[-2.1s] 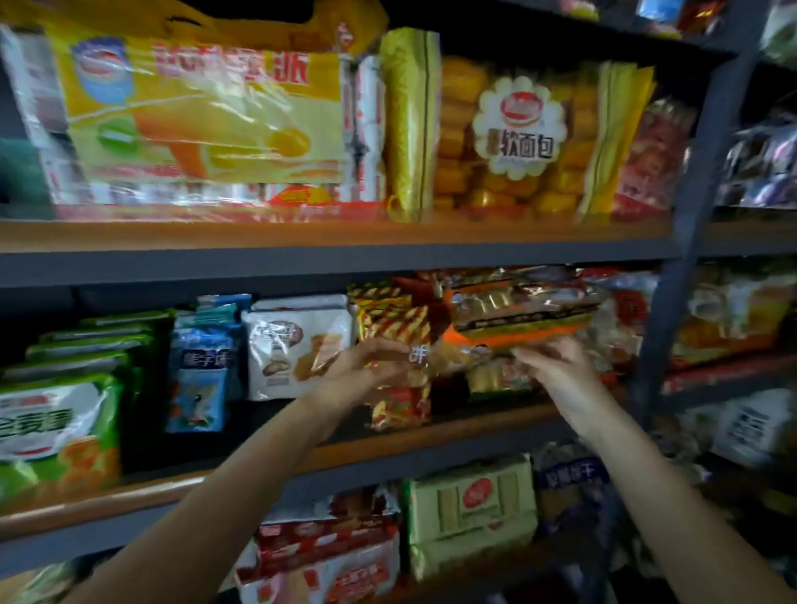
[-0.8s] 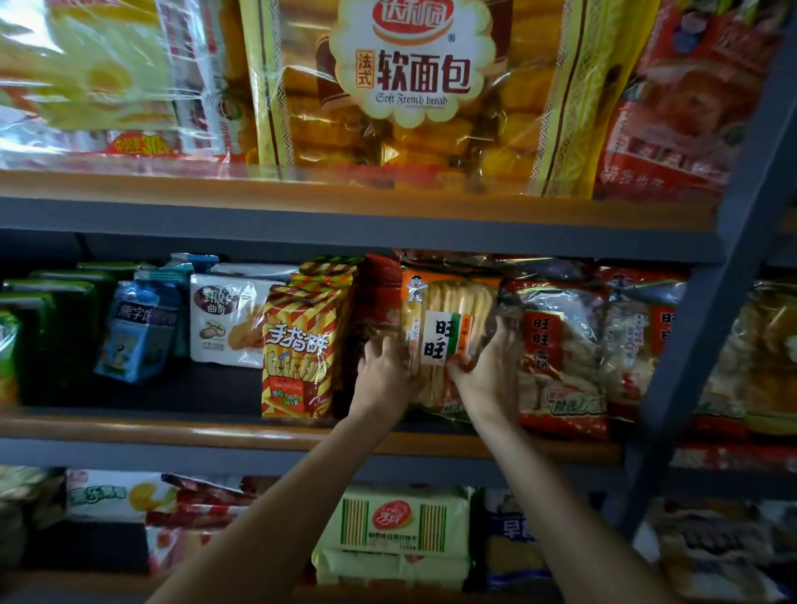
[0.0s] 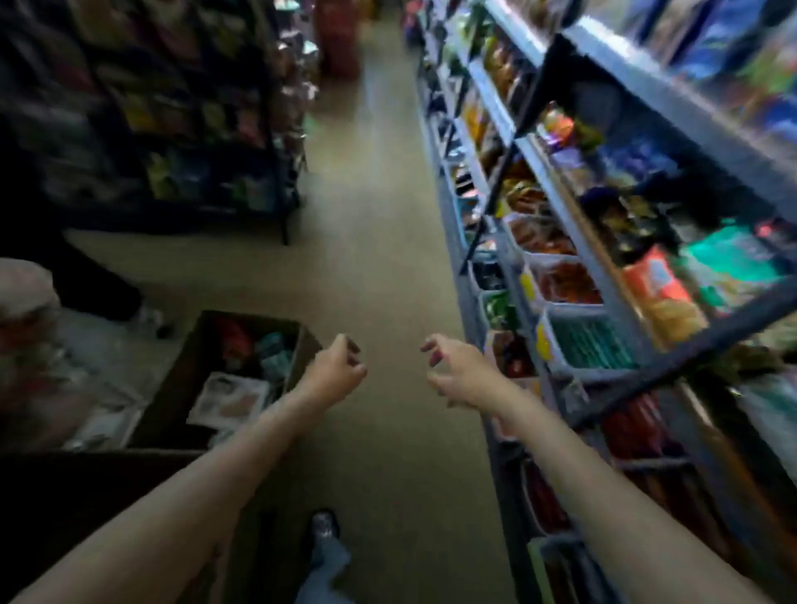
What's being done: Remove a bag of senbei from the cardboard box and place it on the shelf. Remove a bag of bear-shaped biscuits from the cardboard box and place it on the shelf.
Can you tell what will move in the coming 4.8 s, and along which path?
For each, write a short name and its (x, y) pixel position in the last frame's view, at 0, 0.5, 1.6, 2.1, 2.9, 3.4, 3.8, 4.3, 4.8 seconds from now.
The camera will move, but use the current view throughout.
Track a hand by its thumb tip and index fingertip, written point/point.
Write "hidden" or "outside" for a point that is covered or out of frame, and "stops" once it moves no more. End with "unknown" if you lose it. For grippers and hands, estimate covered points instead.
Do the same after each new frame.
teal bear biscuit bag: (273, 356) (273, 356) (389, 254) outside outside outside outside stops
left hand: (362, 366)/(358, 355) (211, 357)/(203, 353) (373, 266)/(366, 235) outside outside outside (520, 344)/(503, 323) (211, 371)/(201, 373) (181, 424)/(181, 424)
right hand: (427, 371)/(424, 350) (263, 358)/(267, 351) (399, 221)/(398, 218) outside outside outside (610, 338)/(610, 319) (270, 370)/(270, 372) (213, 454)/(219, 427)

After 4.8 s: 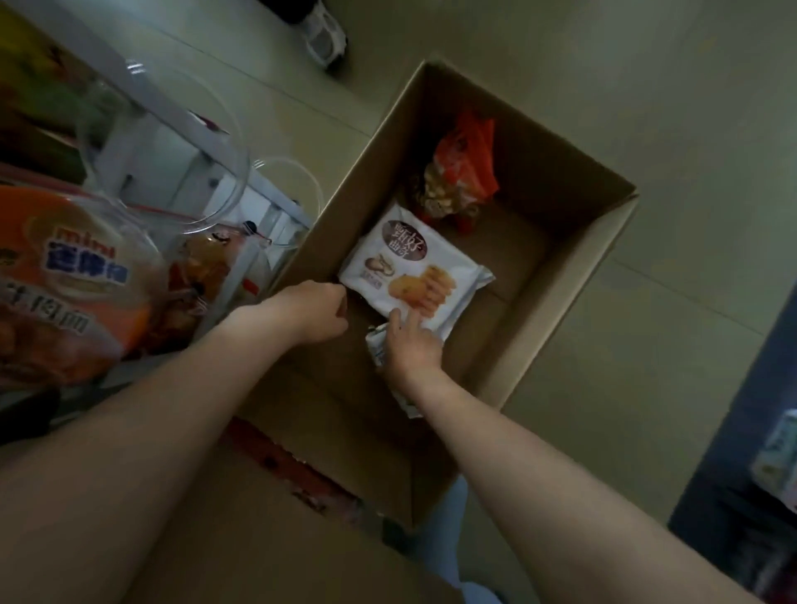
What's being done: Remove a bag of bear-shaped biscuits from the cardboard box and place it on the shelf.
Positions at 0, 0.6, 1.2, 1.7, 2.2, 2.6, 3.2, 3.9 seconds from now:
teal bear biscuit bag: (387, 361) outside hidden hidden hidden hidden hidden hidden
right hand: (378, 358)/(395, 310) outside unknown

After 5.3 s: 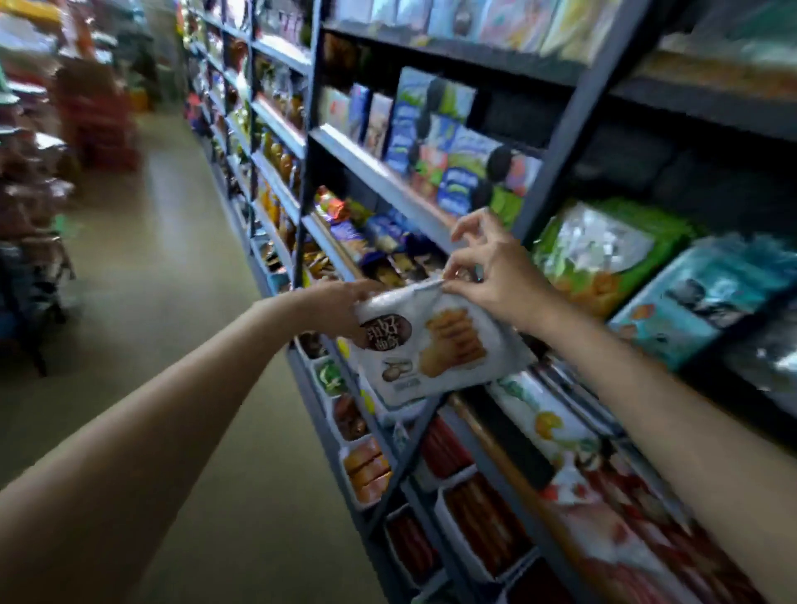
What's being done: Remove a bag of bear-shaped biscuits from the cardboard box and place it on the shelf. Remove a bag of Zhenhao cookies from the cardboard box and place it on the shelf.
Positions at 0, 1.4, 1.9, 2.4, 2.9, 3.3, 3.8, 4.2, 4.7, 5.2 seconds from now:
white Zhenhao cookie bag: (433, 342) outside outside stops
red small steamed bun bag: outside outside outside outside outside outside (40, 448) (405, 315) outside outside
left hand: (368, 347)/(380, 294) (722, 302)/outside (637, 322)/(641, 295) (126, 491)/(126, 489) outside outside (52, 460)/(45, 444) (413, 320)/(405, 322) outside outside
right hand: (440, 290)/(446, 288) outside outside (206, 438)/(194, 438) outside outside outside/(29, 409) (432, 269)/(461, 260) outside outside

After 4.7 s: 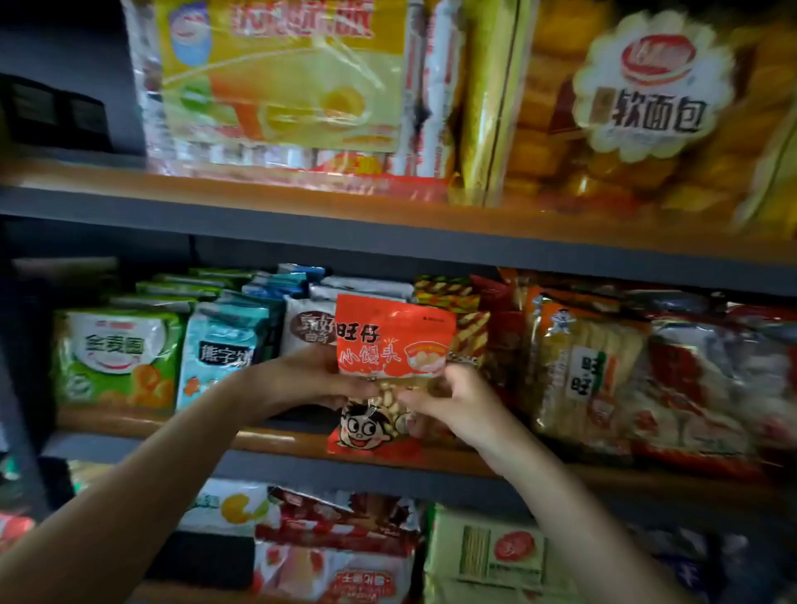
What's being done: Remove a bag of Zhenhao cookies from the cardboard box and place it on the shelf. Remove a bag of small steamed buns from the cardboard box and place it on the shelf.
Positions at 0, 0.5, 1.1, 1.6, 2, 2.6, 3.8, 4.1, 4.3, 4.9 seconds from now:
red small steamed bun bag: (389, 376) (547, 361) (504, 375) (513, 349) stops
red small steamed bun bag: hidden hidden hidden hidden hidden hidden outside (151, 459) (305, 393) (537, 375)
red and yellow striped finger biscuit bag: (463, 349) (450, 378) (440, 379) (458, 364) (458, 364) (458, 364) (458, 364) (458, 364) (458, 364) (446, 387)
left hand: (377, 399)/(383, 378) (471, 382)/(480, 309) (452, 395)/(480, 309) (353, 412)/(354, 375) outside unknown
right hand: (392, 392)/(398, 374) (555, 347)/(558, 349) (492, 398)/(499, 346) (429, 355)/(415, 333) outside unknown

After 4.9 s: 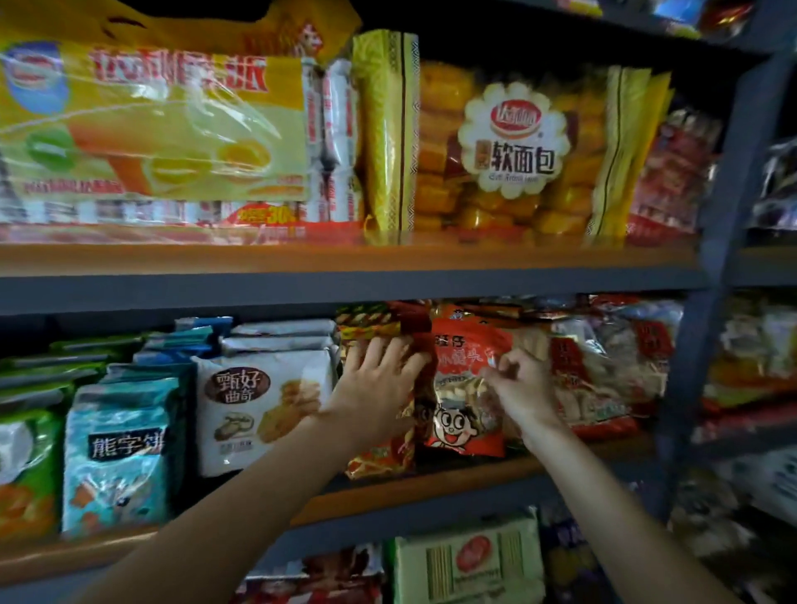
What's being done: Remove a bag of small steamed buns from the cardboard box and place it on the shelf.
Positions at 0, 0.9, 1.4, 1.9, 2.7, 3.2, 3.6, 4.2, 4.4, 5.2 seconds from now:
red small steamed bun bag: (466, 389) (438, 404) stops
green wheat ring biscuit bag: (27, 471) (27, 471) (27, 471) (1, 487) (12, 472) (16, 468) (24, 468) (22, 465) (23, 466) outside
left hand: (417, 407)/(426, 344) (395, 411)/(388, 358) (275, 432)/(270, 400) outside outside (1, 472)/outside (21, 477)/(13, 378) (19, 474)/(40, 370) (22, 474)/(41, 367) (59, 470)/(60, 368)
right hand: (485, 367)/(496, 371) (439, 441)/(431, 367) (351, 377)/(352, 324) (14, 464)/(31, 370) (31, 446)/(6, 385) outside/(28, 364) (11, 470)/(74, 367) outside/(73, 369) (3, 375)/(88, 365) (92, 499)/(125, 377)

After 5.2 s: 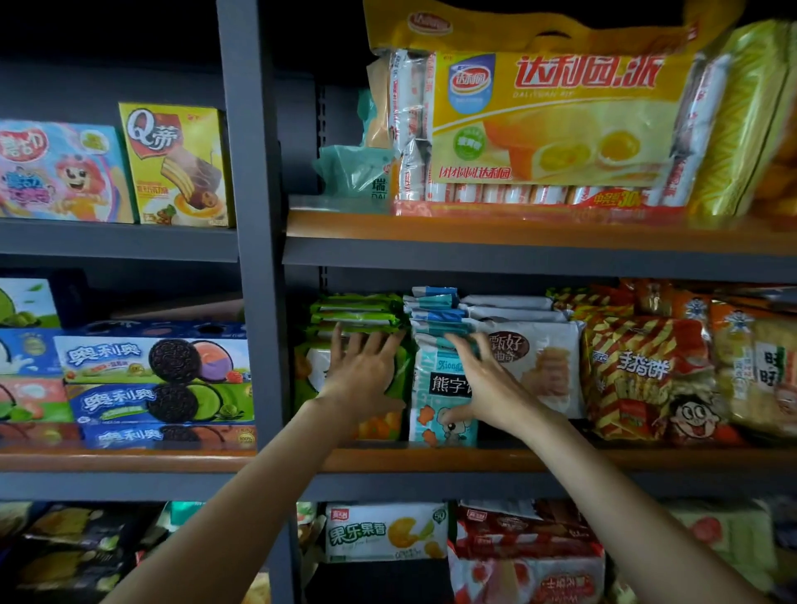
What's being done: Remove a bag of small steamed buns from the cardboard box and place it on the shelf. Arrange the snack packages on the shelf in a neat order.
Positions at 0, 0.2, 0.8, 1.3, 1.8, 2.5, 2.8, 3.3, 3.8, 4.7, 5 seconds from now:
white Zhenhao cookie bag: (529, 369) (529, 369) (529, 369) (529, 369) (529, 369) (529, 368) (517, 354) stops
red small steamed bun bag: (692, 386) (692, 386) (692, 386) (692, 386) (692, 386) (692, 386) (692, 386) (692, 386) (692, 386) (680, 392) (676, 394)
red and yellow striped finger biscuit bag: (628, 379) (628, 379) (628, 379) (628, 379) (628, 379) (628, 379) (628, 379) (628, 379) (629, 378) (630, 372) (615, 360)
left hand: (411, 394)/(403, 316) (437, 393)/(418, 306) (460, 327)/(428, 296) (453, 329)/(426, 310) (460, 398)/(445, 319) (524, 355)/(522, 305) (511, 337)/(505, 305) (508, 335)/(504, 292) (637, 428)/(584, 347) (647, 382)/(619, 308) (709, 421)/(693, 376)
right hand: (438, 419)/(443, 329) (441, 416)/(436, 321) (458, 304)/(458, 299) (434, 312)/(434, 317) (449, 418)/(449, 325) (545, 373)/(538, 327) (530, 349)/(519, 329) (542, 342)/(530, 319) (648, 405)/(655, 318) (668, 345)/(668, 299) (653, 357)/(645, 316)

